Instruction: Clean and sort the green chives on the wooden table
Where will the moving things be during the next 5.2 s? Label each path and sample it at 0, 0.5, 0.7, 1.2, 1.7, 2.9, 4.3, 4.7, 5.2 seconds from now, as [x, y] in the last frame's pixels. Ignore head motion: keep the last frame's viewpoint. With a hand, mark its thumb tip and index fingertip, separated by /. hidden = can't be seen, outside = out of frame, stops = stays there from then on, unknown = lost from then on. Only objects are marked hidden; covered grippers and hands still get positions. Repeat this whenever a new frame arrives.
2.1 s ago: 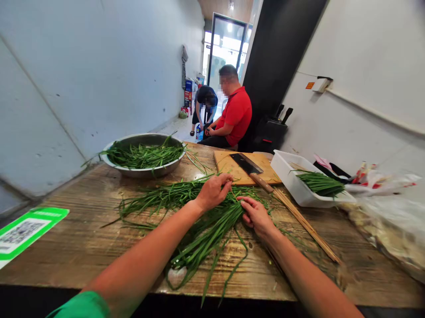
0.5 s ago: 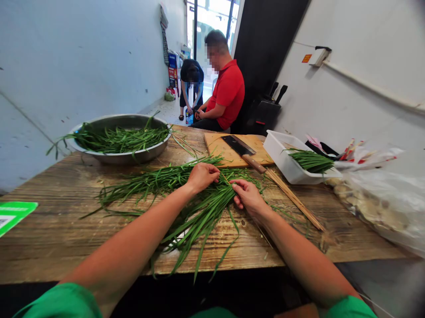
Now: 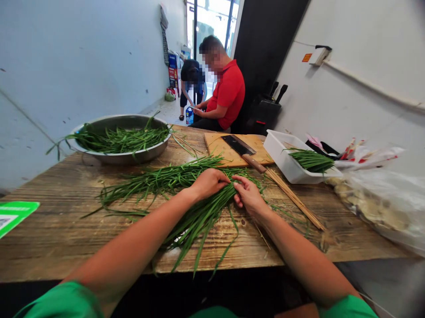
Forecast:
left hand: [228, 185]/[232, 186] [217, 171]/[217, 172] [221, 172]/[215, 174] [216, 171]/[214, 172] [220, 170]/[219, 171] [220, 173]/[219, 177] [219, 175]/[220, 175] [227, 181]/[229, 181] [219, 181]/[221, 180]

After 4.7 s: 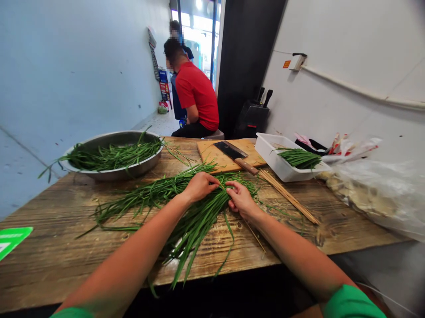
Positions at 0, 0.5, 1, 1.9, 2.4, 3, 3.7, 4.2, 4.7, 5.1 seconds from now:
loose pile of green chives: [151, 193] [151, 193] [151, 193] [151, 193] [151, 193] [151, 193] [151, 193] [152, 193] [146, 197] [143, 201]
left hand: [221, 187]/[223, 187] [214, 187]/[216, 186] [214, 177]/[216, 177] [214, 177]/[215, 182] [215, 179]/[216, 181] [211, 180]/[214, 179] [211, 169]/[211, 169] [203, 193]/[199, 170] [201, 179]/[198, 163] [202, 191]/[205, 181]

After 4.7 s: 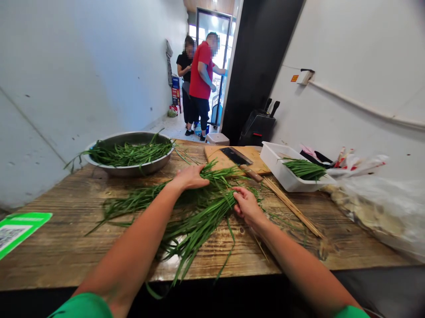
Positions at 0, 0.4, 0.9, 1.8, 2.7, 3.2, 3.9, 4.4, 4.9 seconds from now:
chive bunch on a bamboo skewer: [209, 216] [211, 213] [218, 213] [211, 215] stops
left hand: [207, 181]/[206, 166] [207, 192]/[211, 184] [205, 172]/[204, 168] [219, 180]/[220, 180] [223, 180]/[224, 179] [229, 193]/[234, 193] [218, 180]/[218, 179] [219, 179]/[220, 178] [222, 180]/[222, 180]
right hand: [232, 192]/[232, 189] [238, 190]/[237, 185] [243, 185]/[240, 179] [236, 190]/[234, 187] [237, 189]/[234, 187] [238, 189]/[238, 180] [237, 190]/[236, 184] stops

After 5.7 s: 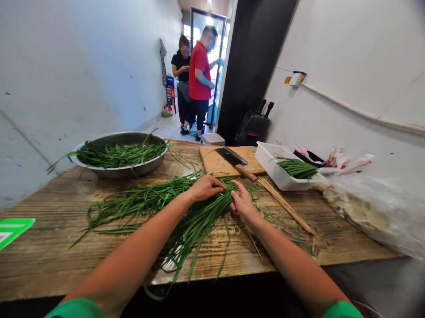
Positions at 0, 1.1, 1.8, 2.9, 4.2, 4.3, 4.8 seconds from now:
left hand: [223, 190]/[226, 190] [217, 181]/[216, 183] [217, 178]/[218, 180] [215, 191]/[215, 189] [218, 180]/[218, 179] stops

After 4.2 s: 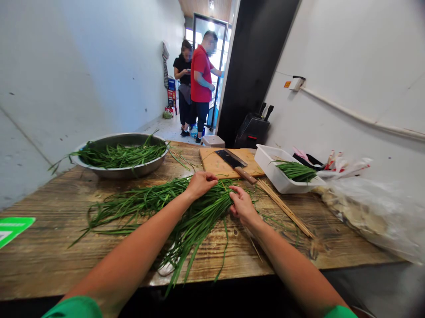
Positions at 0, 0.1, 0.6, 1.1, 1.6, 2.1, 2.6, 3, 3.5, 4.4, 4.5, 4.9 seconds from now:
left hand: [218, 182]/[218, 181] [218, 181]/[218, 181] [217, 182]/[219, 182] [220, 190]/[223, 191] [213, 190]/[214, 189] [215, 183]/[215, 181] [216, 183]/[216, 185] [219, 189]/[218, 187] [217, 180]/[216, 181] [219, 180]/[216, 186] [219, 180]/[217, 186] [219, 182]/[219, 184]

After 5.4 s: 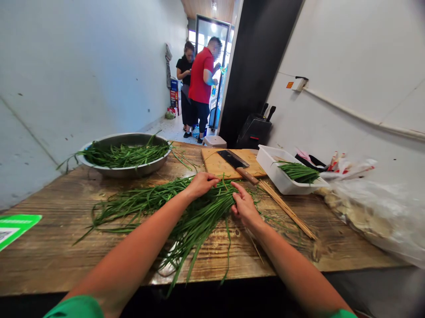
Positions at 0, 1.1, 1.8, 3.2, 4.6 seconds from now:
left hand: [220, 182]/[221, 185] [224, 192]/[228, 195] [206, 184]/[206, 183] [220, 181]/[217, 186] [210, 181]/[209, 181]

